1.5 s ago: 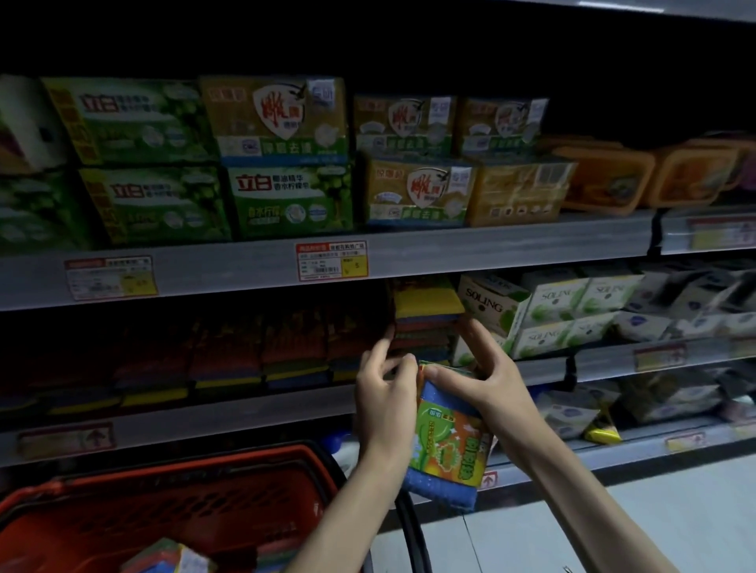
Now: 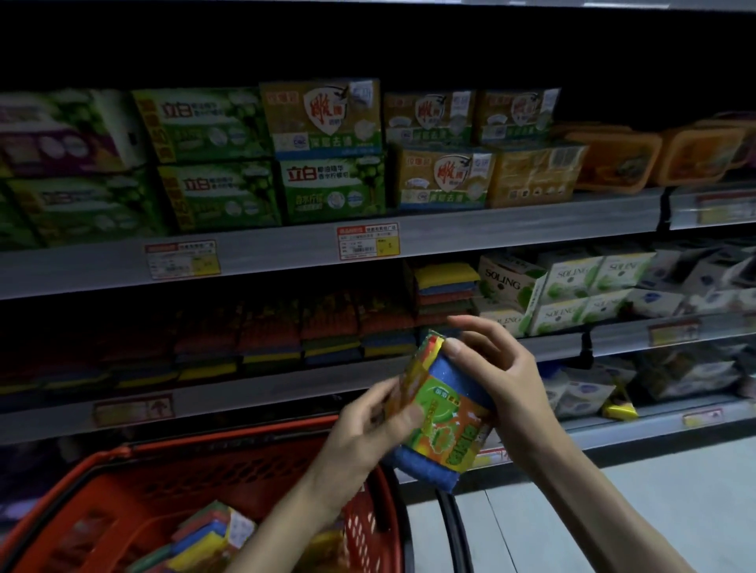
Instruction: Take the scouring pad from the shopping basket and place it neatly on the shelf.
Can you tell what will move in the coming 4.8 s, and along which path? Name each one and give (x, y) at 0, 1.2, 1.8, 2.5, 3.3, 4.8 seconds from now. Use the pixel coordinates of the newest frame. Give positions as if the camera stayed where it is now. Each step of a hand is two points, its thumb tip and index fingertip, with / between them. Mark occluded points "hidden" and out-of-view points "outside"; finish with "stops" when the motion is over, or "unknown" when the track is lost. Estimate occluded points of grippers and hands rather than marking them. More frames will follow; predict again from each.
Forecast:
blue-faced multicolor scouring pad pack: (441, 411) (376, 415) (371, 426) (371, 437) (357, 390) (382, 299)
left hand: (424, 414)/(422, 381) (362, 415)/(352, 365) (384, 441)/(351, 381) (370, 452)/(354, 395) (335, 357)/(328, 358) (376, 342)/(354, 308)
right hand: (449, 352)/(446, 326) (418, 359)/(405, 348) (400, 385)/(402, 377) (406, 391)/(409, 394) (392, 406)/(393, 358) (400, 344)/(414, 299)

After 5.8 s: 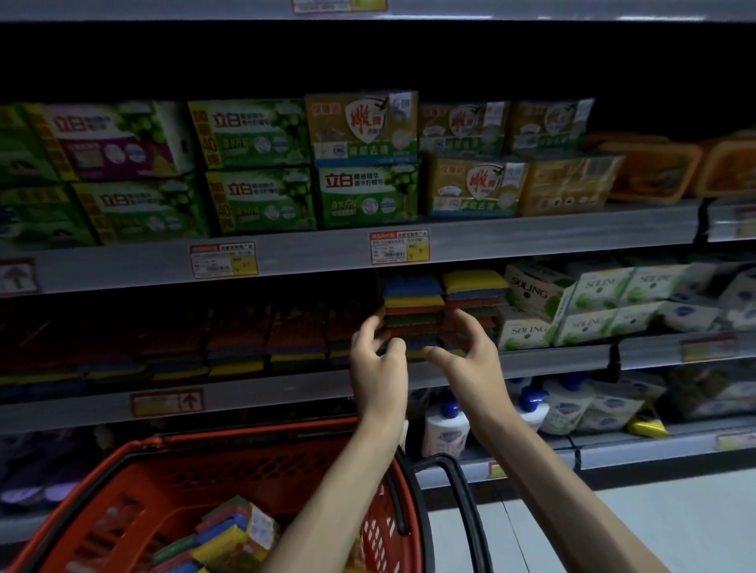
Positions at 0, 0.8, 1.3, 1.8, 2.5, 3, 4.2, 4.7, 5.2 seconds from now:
green and yellow-faced scouring pad pack: (236, 536) (236, 536) (236, 536) (236, 536) (236, 536) (236, 536) (219, 555) outside outside
left hand: (401, 339)/(390, 308) (398, 344)/(375, 317) (399, 342)/(376, 317) (389, 352)/(372, 320) (238, 481)/(244, 436) outside/(104, 549) outside/(94, 572) outside/(118, 541) (97, 566)/(104, 554)
right hand: (426, 351)/(447, 308) (482, 337)/(492, 313) (491, 338)/(495, 316) (473, 343)/(486, 320) (297, 477)/(318, 420) outside/(280, 541) outside/(218, 508) (208, 518)/(218, 538) outside/(318, 562)

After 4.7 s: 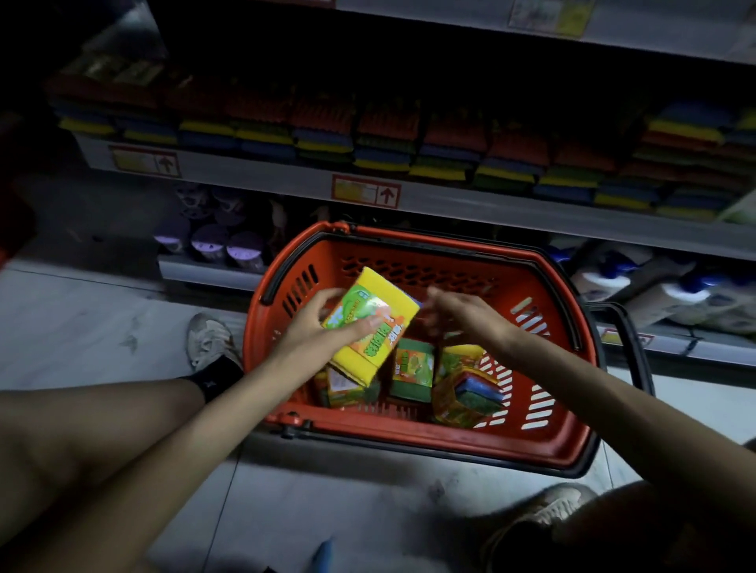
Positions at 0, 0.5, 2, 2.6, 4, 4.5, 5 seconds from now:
green and yellow-faced scouring pad pack: (367, 325) (340, 320) (443, 266) (467, 230) (482, 217) (478, 198) (475, 224)
green-faced multicolor scouring pad pack: (469, 398) (456, 400) (506, 332) (531, 308) (549, 344) (555, 351) (579, 335)
left hand: (381, 319)/(354, 291) (347, 303)/(333, 299) (426, 203)/(464, 253) (495, 228)/(464, 204) (475, 215)/(454, 187) (485, 178)/(429, 165) (480, 177)/(447, 173)
right hand: (424, 294)/(418, 313) (466, 402)/(456, 358) (517, 267)/(505, 247) (552, 241)/(539, 226) (569, 238)/(575, 173) (572, 248)/(587, 176) (579, 266)/(590, 190)

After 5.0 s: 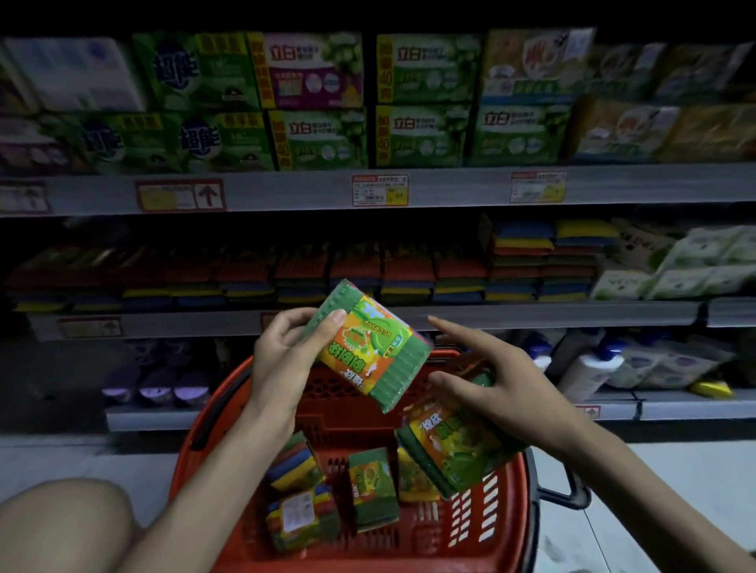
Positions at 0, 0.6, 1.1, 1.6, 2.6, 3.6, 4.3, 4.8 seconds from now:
green and yellow-faced scouring pad pack: (367, 345) (387, 332) (404, 298) (417, 267) (465, 247) stops
green-faced multicolor scouring pad pack: (458, 437) (439, 427) (435, 398) (452, 374) (499, 359) (495, 339) (518, 342) (519, 343)
left hand: (342, 317)/(328, 312) (394, 362)/(349, 287) (394, 347)/(376, 324) (416, 317)/(389, 293) (424, 262)/(436, 258) (437, 269)/(423, 252) (447, 271)/(438, 268) (435, 272)/(435, 267)
right hand: (433, 378)/(431, 313) (425, 369)/(435, 344) (436, 343)/(439, 326) (457, 316)/(463, 282) (487, 301)/(495, 243) (489, 281)/(504, 239) (517, 284)/(523, 257) (519, 285)/(522, 264)

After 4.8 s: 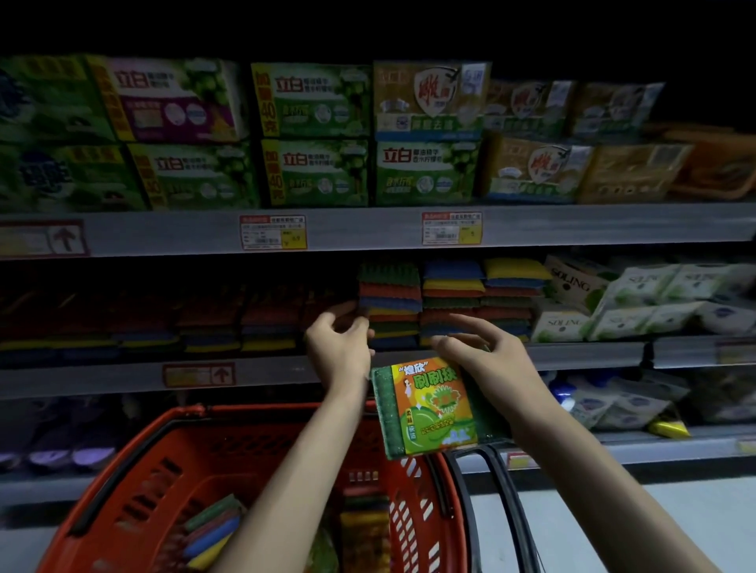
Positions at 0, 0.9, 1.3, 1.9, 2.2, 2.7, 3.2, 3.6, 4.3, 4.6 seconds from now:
green-faced multicolor scouring pad pack: (436, 405) (438, 406) (438, 408) (382, 413) (316, 428) (281, 371) (294, 336) (285, 313) (310, 296) (314, 296)
left hand: (358, 317)/(357, 311) (360, 319)/(361, 322) (356, 317)/(351, 315) (297, 367)/(310, 363) (286, 420)/(292, 383) (246, 348)/(237, 347) (269, 390)/(266, 372) (246, 364)/(244, 350) (270, 339)/(273, 306) (277, 333)/(276, 298)
right hand: (434, 338)/(443, 311) (434, 339)/(440, 323) (433, 341)/(437, 331) (381, 346)/(380, 355) (345, 355)/(325, 369) (315, 386)/(324, 370) (326, 349)/(336, 343) (318, 347)/(317, 327) (316, 350)/(342, 298) (321, 347)/(344, 298)

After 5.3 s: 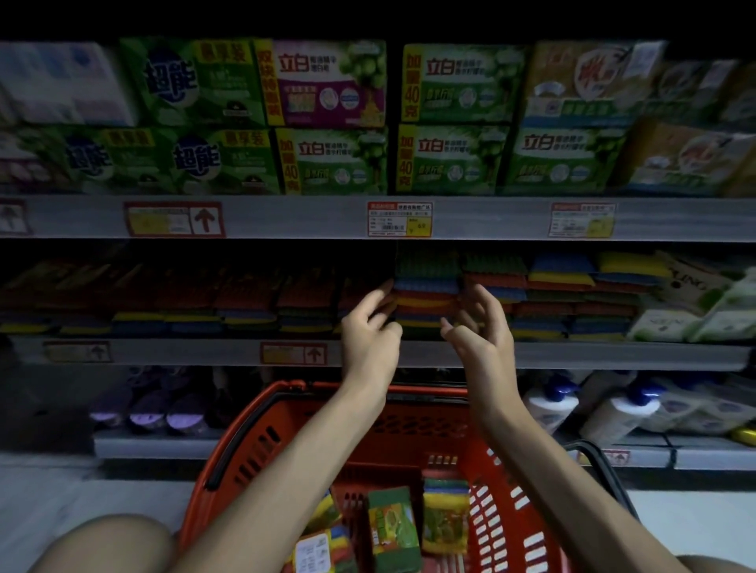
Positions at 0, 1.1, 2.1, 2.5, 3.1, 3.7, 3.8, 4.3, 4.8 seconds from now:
left hand: (396, 324)/(387, 281) (406, 305)/(385, 303) (412, 303)/(398, 302) (486, 321)/(481, 311) (469, 312)/(467, 306) (453, 307)/(451, 302) (445, 305)/(442, 304) (405, 305)/(371, 290) (406, 305)/(384, 291)
right hand: (444, 327)/(466, 281) (495, 311)/(502, 317) (513, 303)/(525, 309) (547, 304)/(545, 309) (583, 301)/(571, 307) (585, 305)/(578, 310) (569, 306)/(563, 310) (456, 315)/(467, 299) (454, 317)/(461, 302)

